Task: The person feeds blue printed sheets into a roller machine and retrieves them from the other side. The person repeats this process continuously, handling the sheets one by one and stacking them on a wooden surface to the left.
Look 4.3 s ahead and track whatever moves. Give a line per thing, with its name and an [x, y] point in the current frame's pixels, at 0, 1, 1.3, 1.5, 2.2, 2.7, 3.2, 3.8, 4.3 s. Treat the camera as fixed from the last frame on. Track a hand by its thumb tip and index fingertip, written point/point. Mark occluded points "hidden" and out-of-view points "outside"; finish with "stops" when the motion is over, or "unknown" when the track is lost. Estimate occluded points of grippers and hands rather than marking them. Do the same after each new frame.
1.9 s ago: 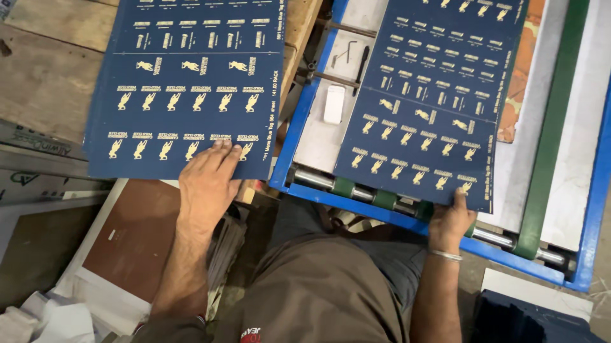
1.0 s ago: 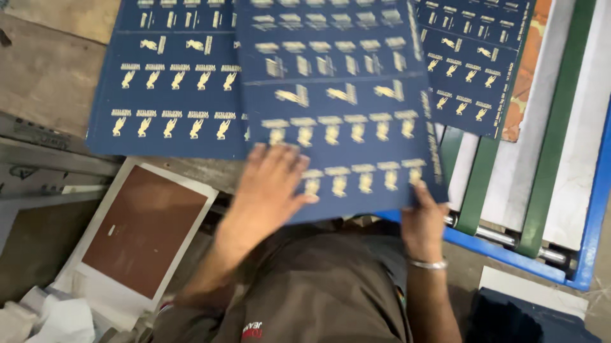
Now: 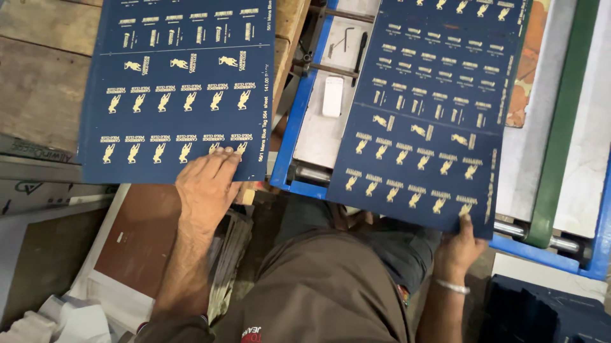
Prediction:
blue printed sheet: [432, 114] [481, 41] [481, 41] [481, 41] [481, 41] hidden hidden hidden hidden
blue printed sheet: [181, 50] [305, 63] [406, 89] [437, 108] [425, 121] [421, 64] stops
blue printed sheet: hidden [163, 42] [163, 42] [181, 43] [179, 50] [159, 55] [291, 81] [438, 112] [425, 129]
blue printed sheet: hidden hidden hidden hidden hidden hidden [148, 75] [174, 55] [187, 46]
left hand: [242, 173]/[236, 153] [329, 225]/[325, 180] [250, 166]/[234, 128] [244, 170]/[238, 137] [240, 182]/[233, 151] [217, 173]/[221, 142] [322, 209]/[309, 163] [249, 175]/[237, 139] [255, 179]/[243, 143]
right hand: [467, 216]/[471, 208] [381, 184]/[375, 185] [468, 192]/[482, 183] [476, 211]/[486, 204] [461, 225]/[471, 217] [406, 191]/[398, 184] [400, 184]/[404, 166] [482, 213]/[489, 210] [458, 235]/[466, 226]

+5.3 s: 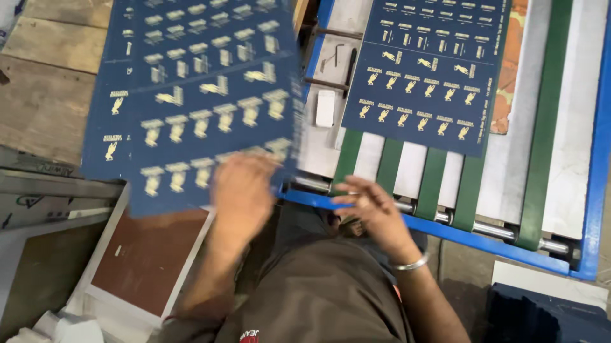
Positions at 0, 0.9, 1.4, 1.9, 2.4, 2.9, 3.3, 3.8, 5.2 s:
blue printed sheet: [212, 72] [417, 128] [412, 111] [393, 50] [393, 50] [393, 50] [393, 50] hidden hidden
blue printed sheet: [115, 71] [183, 59] [185, 60] [179, 68] [322, 81] [421, 126] [411, 137] [423, 93] [427, 26]
blue printed sheet: hidden hidden hidden hidden [170, 62] [179, 62] [180, 65] [181, 62] [417, 134]
left hand: [263, 179]/[273, 165] [249, 184]/[240, 155] [244, 185]/[241, 157] [205, 176]/[206, 147] [280, 195]/[263, 153] [243, 180]/[238, 148] [242, 187]/[236, 153] [237, 185]/[236, 152] [242, 189]/[234, 154]
right hand: [362, 198]/[354, 179] [472, 234]/[477, 226] [465, 209]/[469, 202] [385, 189]/[377, 180] [410, 183]/[416, 171] [461, 225]/[470, 217] [448, 239]/[460, 229] [444, 188]/[439, 184] [460, 239]/[468, 231]

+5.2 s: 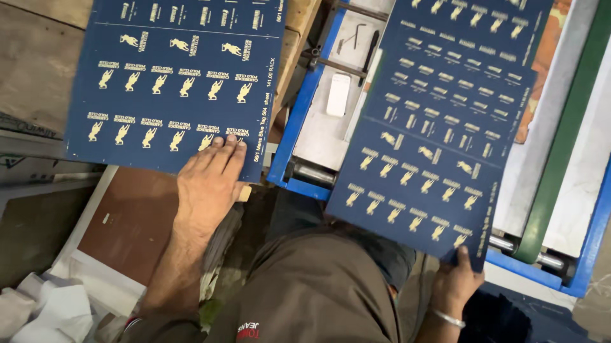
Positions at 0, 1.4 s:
blue printed sheet: [434, 135] [449, 44]
blue printed sheet: [183, 36] [289, 56]
left hand: [246, 181]/[241, 143] [342, 232]/[344, 189]
right hand: [462, 247]/[471, 240] [357, 192]/[355, 182]

